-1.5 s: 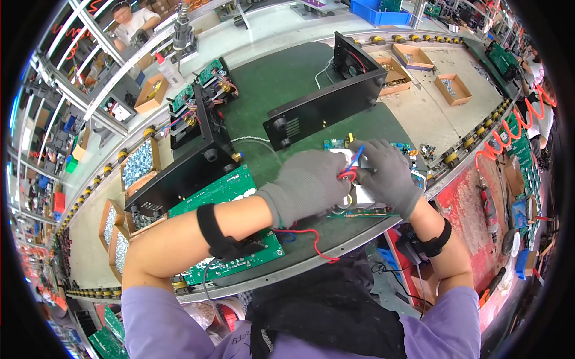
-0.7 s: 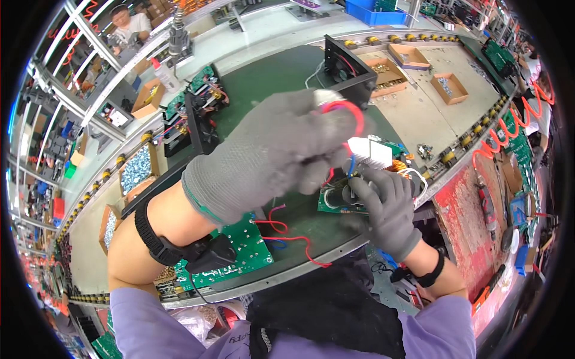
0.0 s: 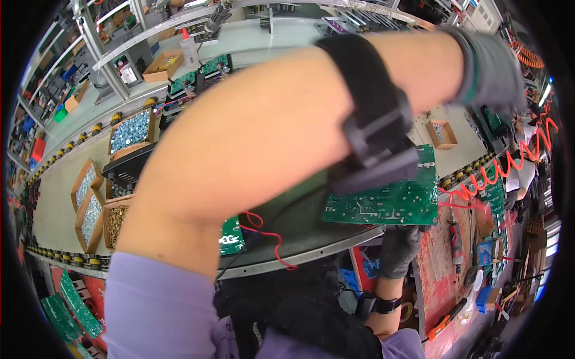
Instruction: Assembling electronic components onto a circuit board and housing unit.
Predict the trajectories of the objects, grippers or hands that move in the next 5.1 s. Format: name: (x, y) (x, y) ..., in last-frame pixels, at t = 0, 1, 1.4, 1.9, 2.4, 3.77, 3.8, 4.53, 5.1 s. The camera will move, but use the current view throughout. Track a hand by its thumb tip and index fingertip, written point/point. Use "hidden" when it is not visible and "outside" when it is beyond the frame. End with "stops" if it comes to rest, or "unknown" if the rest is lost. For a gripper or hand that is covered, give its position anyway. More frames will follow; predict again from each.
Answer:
green circuit board with wires: (386, 191) (312, 178) (353, 171) (377, 166) (336, 158) stops
green circuit board with wires: (230, 235) (198, 214) (253, 202) stops
red pneumatic screwdriver: (456, 244) (456, 244) (456, 244) (456, 244) (456, 242) (115, 245) (117, 245) (134, 257) (134, 251)
small black screw: hidden hidden hidden hidden hidden (193, 230) (195, 229) (172, 233) (155, 214)
left hand: (497, 114)/(505, 112) (159, 219)/(149, 189) (168, 216)/(168, 192) (171, 201)/(168, 188) (164, 203)/(162, 204) (174, 223)/(193, 217) (175, 222)/(194, 216) (180, 212)/(199, 205) (172, 216)/(185, 208)
right hand: (413, 233)/(418, 205) (404, 192)/(389, 181) (422, 188)/(423, 182) (420, 197)/(425, 189) (449, 243)/(459, 241) (154, 264)/(163, 221) (155, 264)/(165, 222) (181, 291)/(178, 252) (180, 281)/(195, 249)

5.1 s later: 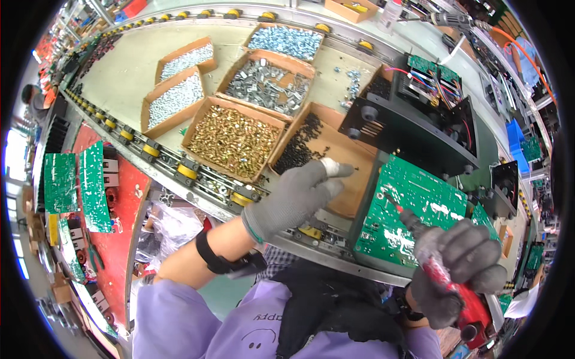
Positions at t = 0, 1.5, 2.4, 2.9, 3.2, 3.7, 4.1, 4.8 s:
red pneumatic screwdriver: (447, 280) (487, 303) (490, 283) (428, 294) (402, 304) (375, 314) (398, 309) (476, 290)
small metal bracket: hidden hidden (323, 144) (352, 251) (356, 255) (360, 251) (358, 256) (358, 256)
small black screw: (386, 195) (427, 224) (417, 219) (358, 249) stops
left hand: (337, 179)/(342, 174) (290, 96)/(293, 90) (317, 149)/(325, 137) (347, 262)/(359, 250) (356, 251)/(363, 247) (366, 255)/(366, 245) (352, 256)/(357, 241) (329, 170)/(331, 165)
right hand: (435, 312)/(470, 285) (487, 324)/(498, 301) (499, 311)/(507, 282) (442, 310)/(462, 265) (411, 313)/(436, 266) (385, 303)/(421, 257) (391, 311)/(423, 270) (478, 313)/(503, 270)

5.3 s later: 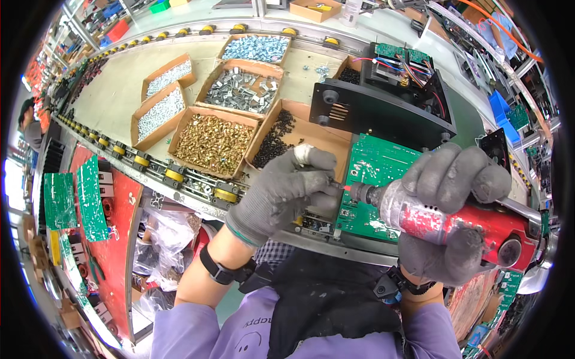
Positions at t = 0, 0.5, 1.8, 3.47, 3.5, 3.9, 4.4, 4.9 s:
red pneumatic screwdriver: (449, 224) (438, 227) (439, 228) (494, 275) (493, 276) (495, 281) stops
small black screw: (334, 185) (337, 184) (329, 166) (441, 209) (441, 210) (447, 217) (442, 222) (442, 221)
left hand: (323, 175)/(328, 163) (324, 169)/(337, 160) (313, 159)/(325, 156) (255, 97)/(262, 96) (254, 97)/(260, 96) (253, 100)/(257, 97) (243, 94)/(243, 90) (247, 93)/(259, 79)
right hand: (465, 256)/(482, 187) (453, 255)/(476, 194) (457, 269)/(476, 213) (510, 304)/(516, 274) (510, 306)/(516, 275) (508, 309)/(514, 282) (503, 306)/(518, 277) (497, 311)/(515, 278)

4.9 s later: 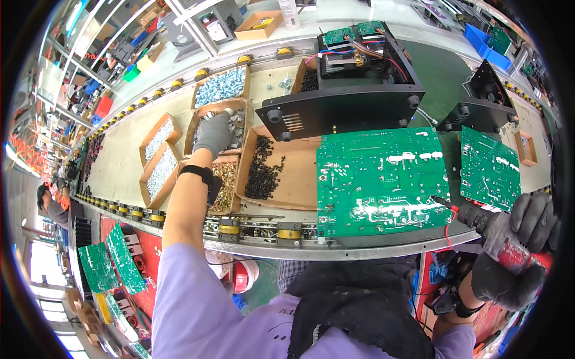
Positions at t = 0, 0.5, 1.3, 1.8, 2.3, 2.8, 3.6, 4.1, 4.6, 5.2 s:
red pneumatic screwdriver: (514, 253) (508, 245) (518, 255) (515, 236) (509, 227) (504, 224) (503, 217) stops
small metal bracket: hidden (219, 150) (357, 197) (442, 227) stops
small black screw: (433, 197) (422, 195) (446, 217) stops
left hand: (226, 131)/(232, 114) (216, 154)/(224, 137) (321, 263)/(333, 249) (446, 232)/(449, 229) (453, 231)/(451, 235) stops
right hand: (523, 287)/(542, 239) (534, 266)/(539, 223) unknown

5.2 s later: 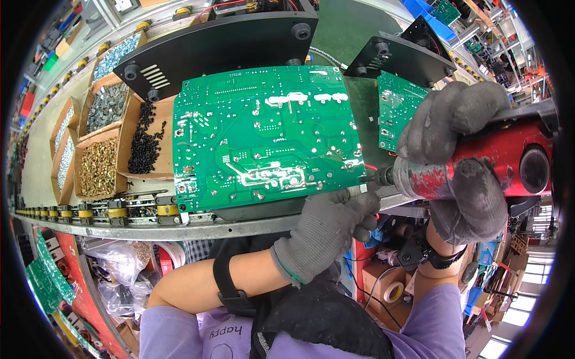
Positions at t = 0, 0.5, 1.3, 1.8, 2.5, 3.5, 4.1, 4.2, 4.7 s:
red pneumatic screwdriver: (463, 169) (481, 181) (453, 226) (451, 211) (466, 202) (100, 275) (97, 278) (189, 243) (439, 175)
small black screw: hidden hidden hidden hidden hidden (172, 177) (121, 192) (118, 173) (251, 127)
left hand: (370, 194)/(374, 204) (369, 238)/(377, 223) (318, 191)/(358, 160) (324, 193)/(348, 160) (163, 127)/(169, 119) (179, 186)/(155, 165) (183, 204)/(167, 165) (155, 175)/(151, 140) (127, 99)/(126, 98)
right hand: (471, 176)/(463, 103) (495, 198)/(498, 125) (448, 233)/(470, 159) (440, 200)/(459, 150) (518, 187)/(516, 166) unknown

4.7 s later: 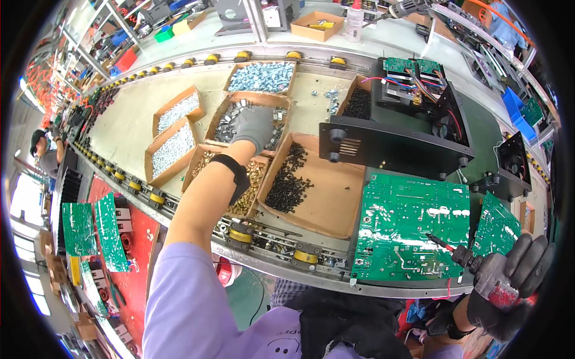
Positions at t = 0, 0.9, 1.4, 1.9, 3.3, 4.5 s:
green circuit board with wires: (496, 229) (496, 229) (501, 244) (493, 240) (503, 242) (503, 241)
red pneumatic screwdriver: (500, 289) hidden (526, 263) (522, 250) (519, 267) (519, 265)
small black screw: (429, 236) (492, 273) (492, 264) (494, 258) (489, 260) (487, 260)
left hand: (268, 124)/(265, 121) (448, 317)/(447, 319) (468, 263)/(468, 264) (464, 259)/(464, 261) (465, 276)/(461, 275) (469, 268)/(464, 271)

